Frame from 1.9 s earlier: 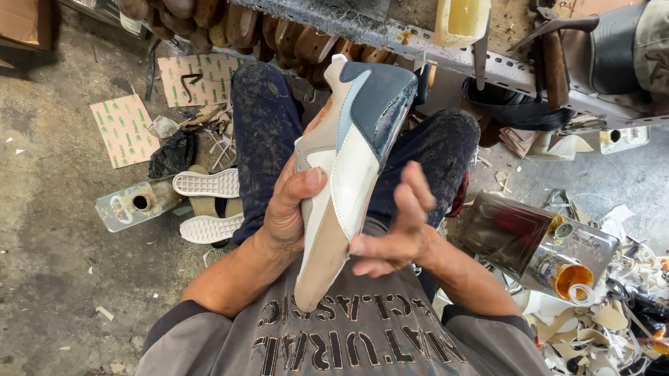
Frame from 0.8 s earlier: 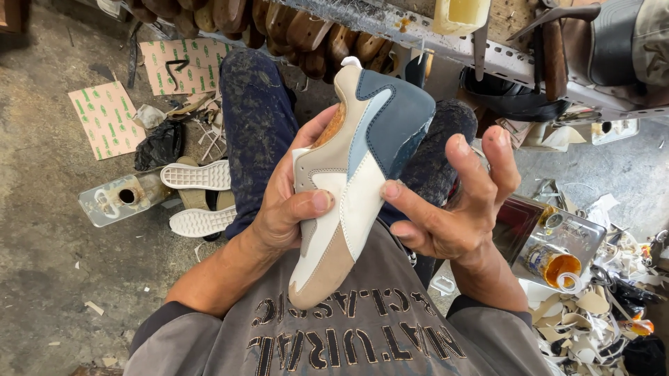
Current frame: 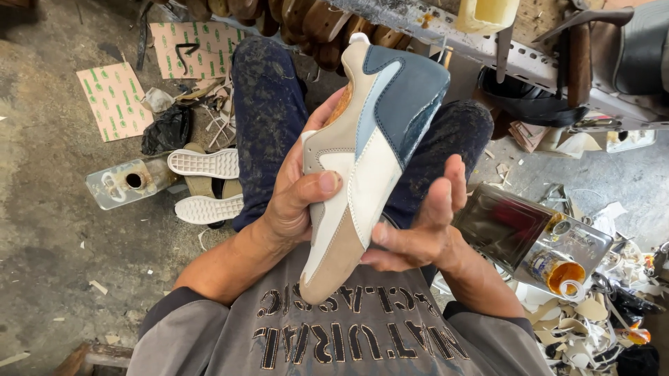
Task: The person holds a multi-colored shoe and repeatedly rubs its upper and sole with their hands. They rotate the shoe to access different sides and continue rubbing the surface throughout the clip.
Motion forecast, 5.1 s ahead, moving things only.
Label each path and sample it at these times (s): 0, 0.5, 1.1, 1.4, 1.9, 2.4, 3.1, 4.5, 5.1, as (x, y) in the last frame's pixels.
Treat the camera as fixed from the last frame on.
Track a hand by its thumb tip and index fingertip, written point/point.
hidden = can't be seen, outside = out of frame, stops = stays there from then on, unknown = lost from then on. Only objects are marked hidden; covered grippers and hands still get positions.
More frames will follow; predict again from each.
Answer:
beige, white and blue shoe: (364, 165) (359, 157) (349, 150) (347, 147) (346, 144) (342, 142) (342, 145) (341, 148) (333, 147)
left hand: (334, 176)/(347, 96) (329, 163)/(335, 86) (324, 154)/(323, 84) (321, 150)/(321, 84) (321, 145)/(318, 82) (319, 137)/(314, 82) (320, 143)/(314, 83) (314, 160)/(321, 86) (308, 152)/(327, 86)
right hand: (367, 262)/(372, 226) (379, 254)/(366, 229) (379, 226)/(371, 179) (373, 251)/(363, 209) (363, 268)/(360, 227) (377, 255)/(361, 222) (370, 272)/(354, 232) (413, 198)/(393, 163) (432, 165)/(413, 133)

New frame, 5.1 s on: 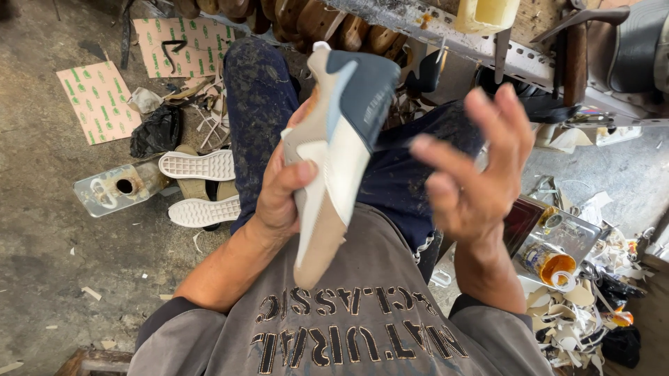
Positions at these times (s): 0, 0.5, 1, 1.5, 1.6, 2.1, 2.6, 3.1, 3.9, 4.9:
beige, white and blue shoe: (334, 159) (322, 137) (333, 134) (326, 126) (333, 128) (358, 148) (360, 152) (361, 150) (358, 149) (357, 162)
left hand: (311, 168)/(325, 95) (298, 137)/(327, 109) (306, 123)/(343, 112) (306, 114)/(324, 87) (315, 114)/(331, 84) (341, 145)/(349, 100) (347, 145)/(346, 102) (350, 137)/(350, 103) (346, 141)/(342, 104) (345, 131)/(350, 122)
right hand: (436, 178)/(415, 143) (457, 34)/outside (460, 33)/outside (475, 67)/(484, 64) (472, 112)/(478, 84) (393, 285)/(372, 258) (390, 267)/(376, 226) (397, 260)/(387, 222) (394, 241)/(385, 199) (388, 256)/(374, 220)

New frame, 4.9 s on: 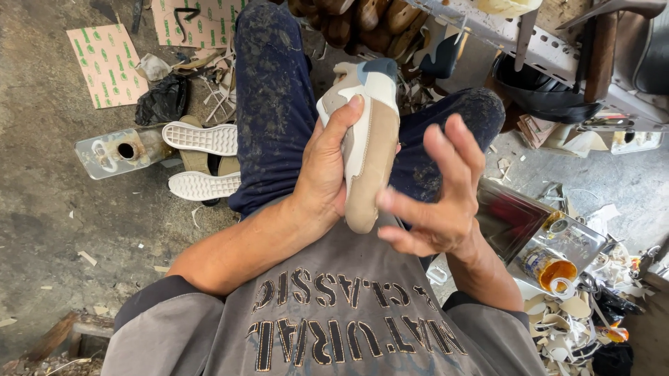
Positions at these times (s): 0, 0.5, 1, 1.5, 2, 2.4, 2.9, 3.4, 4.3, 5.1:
beige, white and blue shoe: (366, 136) (365, 148) (366, 148) (366, 150) (368, 151) (367, 151) (365, 150) (368, 153) (362, 152) (355, 151)
left hand: (357, 100)/(363, 96) (354, 106)/(363, 117) (349, 110)/(353, 122) (348, 112)/(353, 125) (348, 114)/(357, 128) (348, 112)/(356, 126) (352, 109)/(352, 129) (354, 111)/(349, 131) (347, 112)/(344, 133) (347, 115)/(356, 128)
right hand: (389, 233)/(378, 195) (375, 227)/(376, 209) (381, 224)/(381, 187) (385, 227)/(379, 202) (387, 212)/(384, 191) (381, 204)/(380, 194) (387, 205)/(377, 202) (385, 242)/(379, 200) (385, 242)/(380, 194) (418, 176)/(381, 147)

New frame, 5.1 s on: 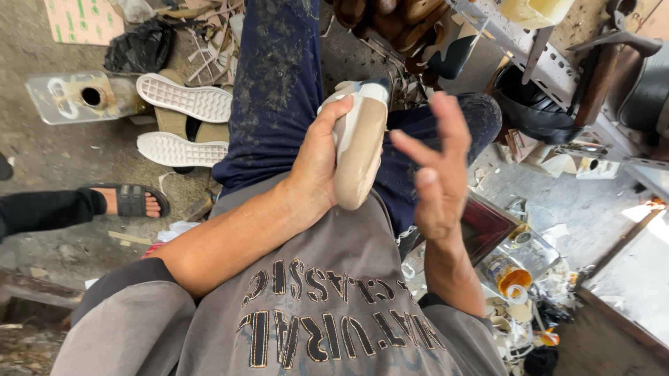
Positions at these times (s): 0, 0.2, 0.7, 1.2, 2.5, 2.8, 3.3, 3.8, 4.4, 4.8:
beige, white and blue shoe: (361, 138) (368, 131) (353, 98) (356, 86) (355, 83) (351, 81) (357, 76) (382, 87) (372, 81) (368, 79)
left hand: (362, 98)/(363, 114) (368, 97)/(383, 114) (334, 53)/(385, 74) (339, 34)/(395, 66) (339, 36)/(385, 56) (331, 36)/(378, 57) (333, 29)/(389, 58) (367, 42)/(417, 66) (350, 36)/(405, 60) (349, 32)/(400, 63)
right hand: (430, 173)/(397, 138) (496, 129)/(535, 89) (500, 28)/outside (541, 51)/(552, 46) (345, 182)/(330, 122) (511, 46)/outside (554, 14)/outside (376, 159)/(368, 102) (380, 182)/(368, 124) (361, 223)/(321, 177)

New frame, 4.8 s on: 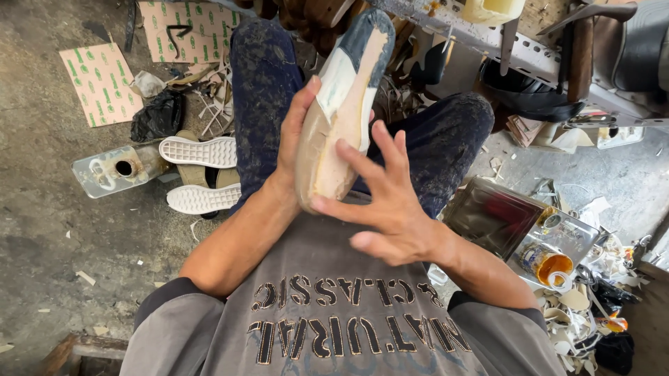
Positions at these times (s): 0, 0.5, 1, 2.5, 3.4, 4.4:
beige, white and blue shoe: (341, 113) (343, 125) (333, 132) (333, 130) (322, 96) (340, 105)
left hand: (314, 80)/(367, 92) (313, 99)/(365, 101) (301, 106)/(358, 115) (297, 102)/(373, 118) (280, 76)/(340, 73) (296, 91)/(341, 97)
right hand: (357, 242)/(316, 207) (459, 78)/(476, 30) (488, 20)/outside (364, 237)/(341, 205) (338, 239)/(321, 196) (464, 124)/(478, 79)

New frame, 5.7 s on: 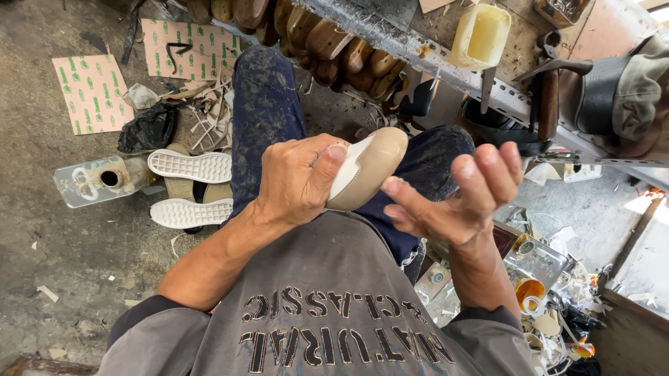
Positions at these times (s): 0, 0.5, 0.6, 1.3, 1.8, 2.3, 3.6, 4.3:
beige, white and blue shoe: (361, 170) (362, 171) (362, 171) (341, 152) (354, 164) (357, 168) (284, 132) (209, 135)
left hand: (334, 148)/(347, 160) (333, 149)/(344, 163) (335, 149)/(345, 162) (319, 120)/(304, 164) (328, 135)/(328, 170) (331, 145)/(342, 162) (242, 82)/(278, 91) (173, 107)/(197, 109)
right hand: (384, 212)/(385, 182) (401, 207)/(411, 156) (391, 209)/(396, 159) (465, 148)/(483, 114) (422, 231)/(430, 169) (396, 220)/(384, 169) (408, 126)/(428, 90) outside

